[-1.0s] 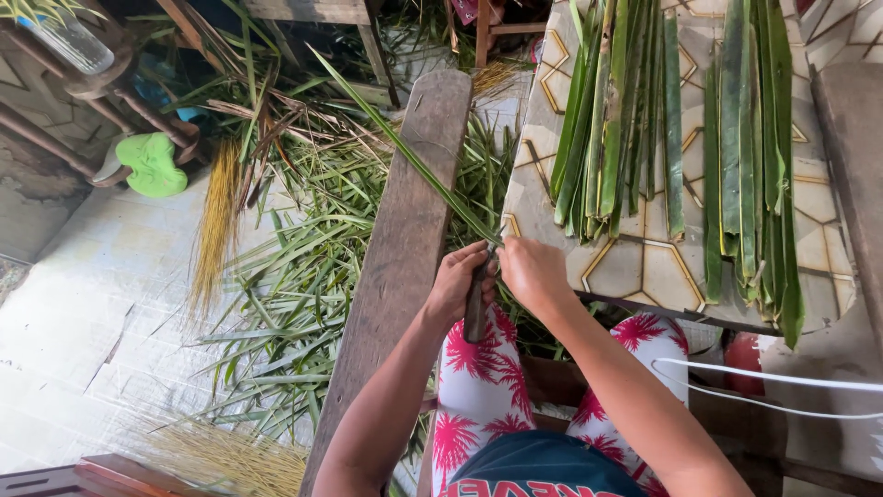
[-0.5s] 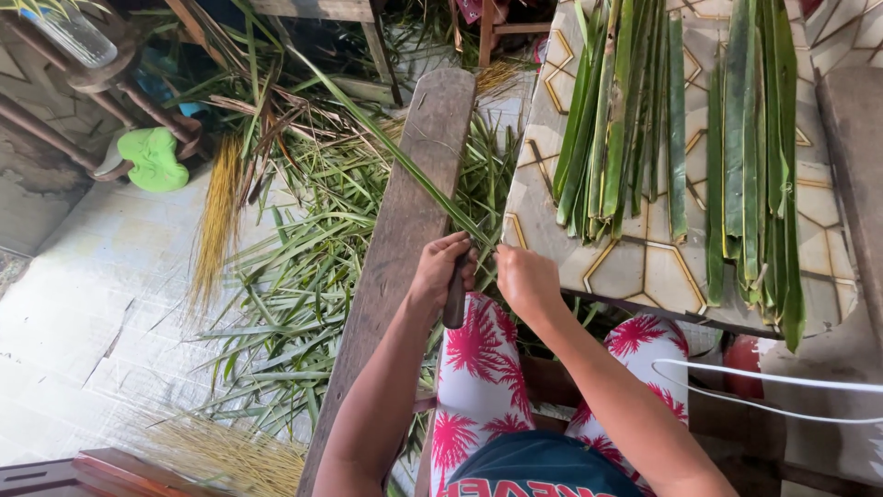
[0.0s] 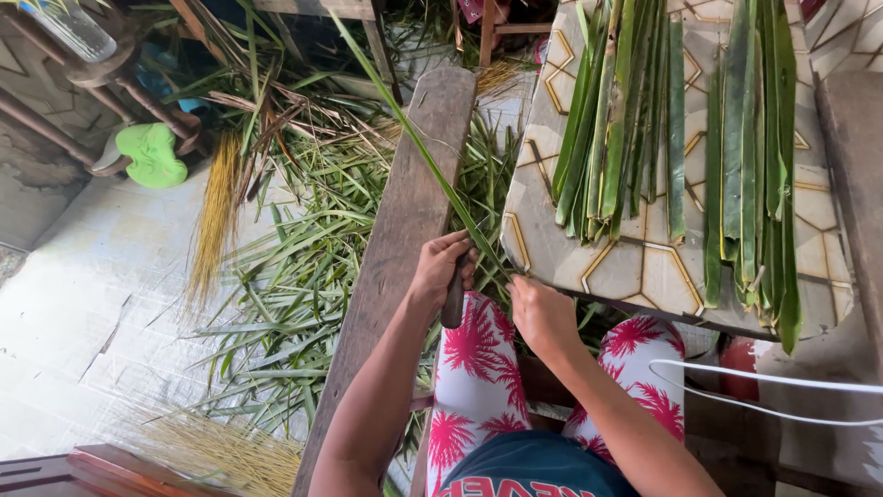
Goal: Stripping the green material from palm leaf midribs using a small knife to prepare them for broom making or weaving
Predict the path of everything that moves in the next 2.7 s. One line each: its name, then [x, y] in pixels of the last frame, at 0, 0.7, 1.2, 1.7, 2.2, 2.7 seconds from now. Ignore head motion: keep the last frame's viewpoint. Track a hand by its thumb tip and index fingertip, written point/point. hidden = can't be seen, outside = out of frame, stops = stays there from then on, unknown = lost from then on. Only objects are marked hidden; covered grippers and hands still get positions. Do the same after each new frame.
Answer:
long green palm leaf: [425, 155] [426, 156] [432, 139] [441, 133] [437, 148] [440, 172]
right hand: [511, 290]/[514, 291] [526, 314]/[525, 302] [502, 270]/[503, 265] [496, 257]/[509, 262] [501, 278]/[509, 284] [531, 321]/[539, 328]

